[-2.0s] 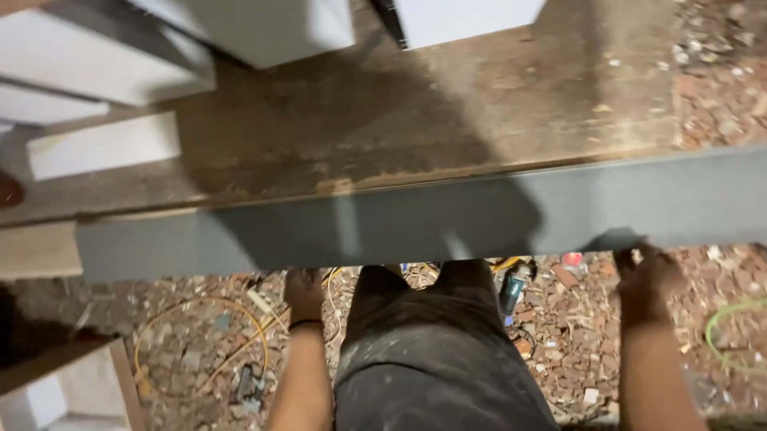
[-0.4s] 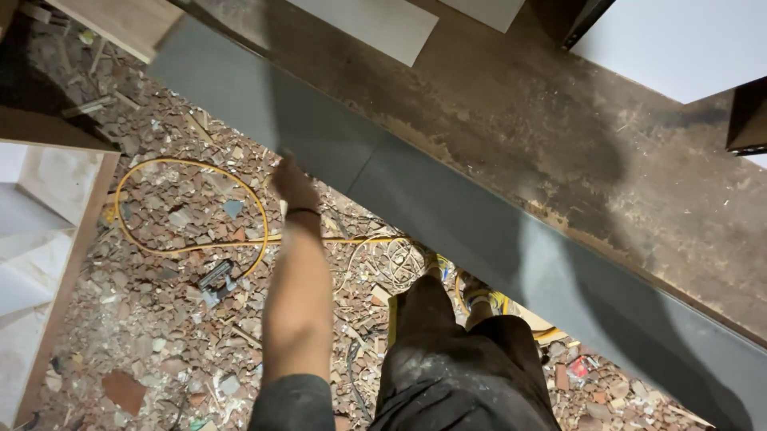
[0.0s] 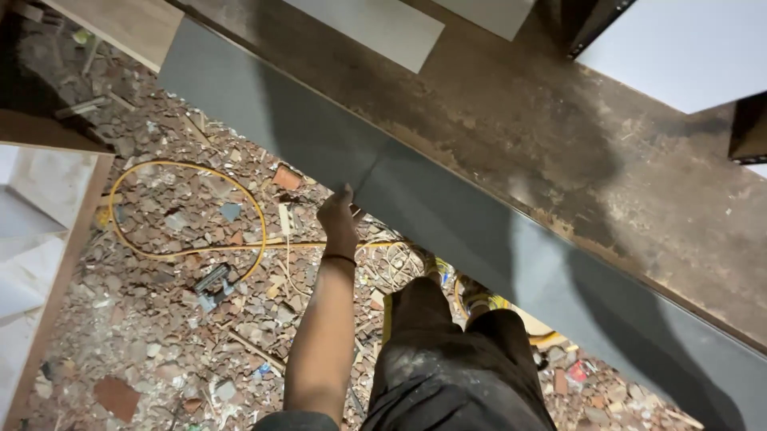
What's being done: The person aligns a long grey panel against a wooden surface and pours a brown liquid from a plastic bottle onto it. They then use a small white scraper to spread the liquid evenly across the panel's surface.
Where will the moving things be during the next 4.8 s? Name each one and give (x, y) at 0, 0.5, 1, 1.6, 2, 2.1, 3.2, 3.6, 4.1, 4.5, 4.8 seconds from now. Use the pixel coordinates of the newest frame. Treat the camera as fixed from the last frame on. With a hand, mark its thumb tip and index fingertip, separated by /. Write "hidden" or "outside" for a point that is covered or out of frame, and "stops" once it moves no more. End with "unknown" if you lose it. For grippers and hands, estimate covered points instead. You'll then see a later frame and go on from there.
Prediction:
long grey laminate panel: (605, 305) (605, 305) (624, 332) (600, 300) stops
second grey laminate panel: (270, 114) (245, 96) (256, 100) (282, 115) (305, 110) (299, 106) (270, 93) (273, 93) (270, 84) (281, 86) (268, 85)
left hand: (343, 183)/(348, 187) (319, 169)/(325, 180) (372, 197)/(373, 199) (363, 187)/(364, 193) (316, 146)/(321, 158) (320, 151)/(325, 164) (353, 170)/(353, 184) (296, 135)/(303, 157) (349, 172)/(349, 179) (315, 143)/(316, 152) (357, 173)/(353, 184)

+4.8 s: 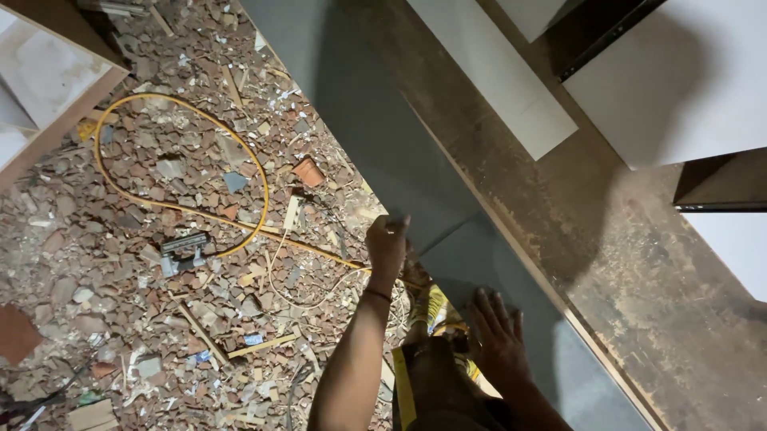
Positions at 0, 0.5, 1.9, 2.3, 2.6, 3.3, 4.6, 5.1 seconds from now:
long grey laminate panel: (587, 395) (587, 395) (587, 395) (587, 395) (587, 395) (587, 395) outside outside
second grey laminate panel: (342, 78) (336, 76) (334, 66) (334, 61) (345, 73) (355, 92) hidden hidden
left hand: (412, 213)/(402, 220) (355, 147)/(355, 170) (354, 144)/(357, 164) (403, 194)/(364, 176) (400, 185)/(361, 164) (418, 207)/(374, 182) unknown
right hand: (470, 332)/(473, 301) (470, 329)/(473, 302) (473, 331)/(477, 301) (476, 329)/(478, 300) (475, 321)/(478, 290) (480, 320)/(482, 288) outside outside

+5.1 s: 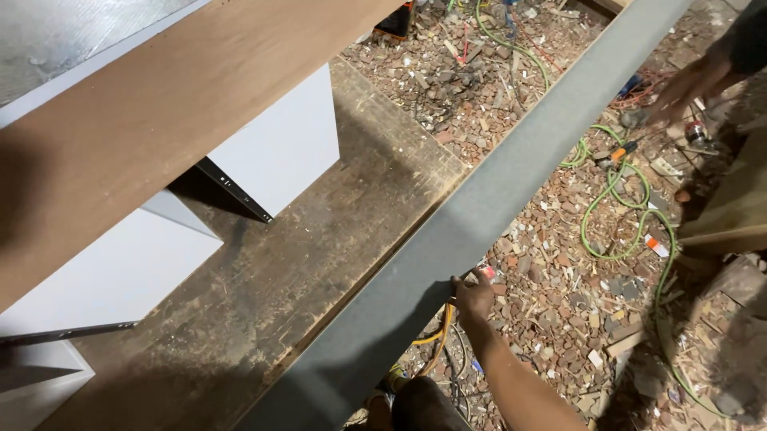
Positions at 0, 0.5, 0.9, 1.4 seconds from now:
long grey laminate panel: (485, 206) (460, 220) (524, 237) (379, 370)
right hand: (453, 279)/(470, 269) (449, 284)/(462, 273) (483, 257)/(475, 258) (405, 352)/(401, 347)

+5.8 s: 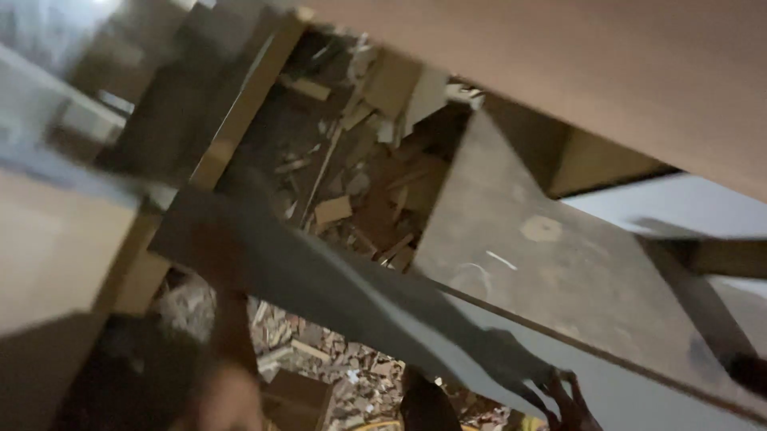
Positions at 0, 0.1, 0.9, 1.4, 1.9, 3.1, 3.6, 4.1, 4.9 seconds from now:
second grey laminate panel: (479, 353) (542, 380) outside outside outside outside outside outside outside
left hand: (273, 268)/(268, 262) (325, 297)/(319, 287) outside/(682, 426) outside outside outside outside outside outside
right hand: outside/(527, 419) (515, 424)/(513, 401) outside outside outside outside outside outside outside

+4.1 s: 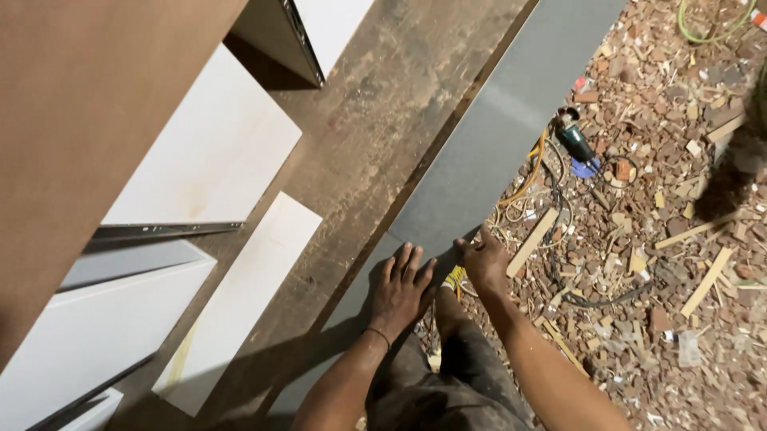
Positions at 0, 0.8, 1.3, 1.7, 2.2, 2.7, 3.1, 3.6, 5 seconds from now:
long grey laminate panel: (539, 72) (491, 115) (475, 143) (478, 153) stops
second grey laminate panel: (306, 389) (300, 406) (298, 429) outside stops
left hand: (433, 286)/(434, 258) (432, 286)/(429, 258) (423, 281)/(419, 254) (429, 285)/(414, 249) (431, 286)/(417, 250) (431, 284)/(419, 251) (428, 287)/(422, 256) (428, 285)/(422, 254) (424, 273)/(418, 245)
right hand: (458, 241)/(475, 227) (454, 239)/(467, 228) (441, 271)/(437, 249) (447, 265)/(440, 253) (447, 264)/(440, 253) (445, 286)/(437, 262) (451, 287)/(438, 274) (450, 291)/(440, 274) (463, 273)/(443, 259)

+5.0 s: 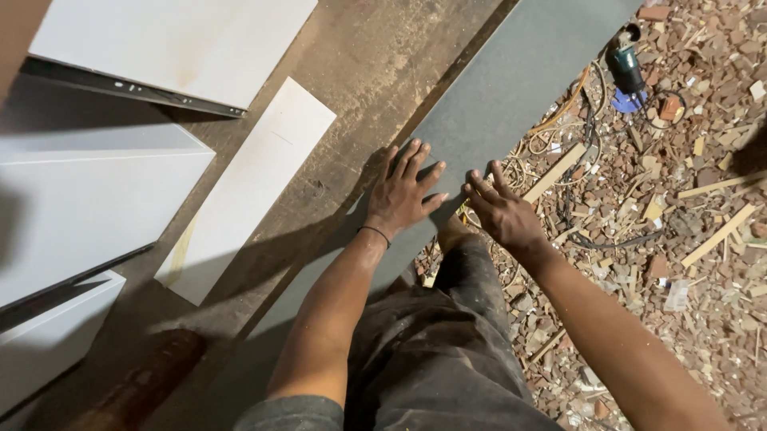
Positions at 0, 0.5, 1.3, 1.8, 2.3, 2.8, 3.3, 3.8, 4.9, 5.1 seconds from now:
plastic bottle of brown liquid: (150, 381) (150, 381) (79, 363) (125, 362) (368, 292) outside hidden hidden hidden hidden
small white scraper: hidden hidden (91, 366) (106, 363) (259, 260) (674, 246) outside hidden hidden hidden
left hand: (442, 196)/(442, 165) (450, 194)/(448, 160) (177, 314)/(145, 345) (145, 320)/(119, 328) (331, 233)/(294, 201) (697, 211)/(754, 149) unknown
right hand: (484, 204)/(467, 185) (476, 206)/(468, 184) (471, 221)/(478, 192) (460, 252)/(460, 227) (481, 315)/(499, 292) (745, 280)/outside outside outside unknown

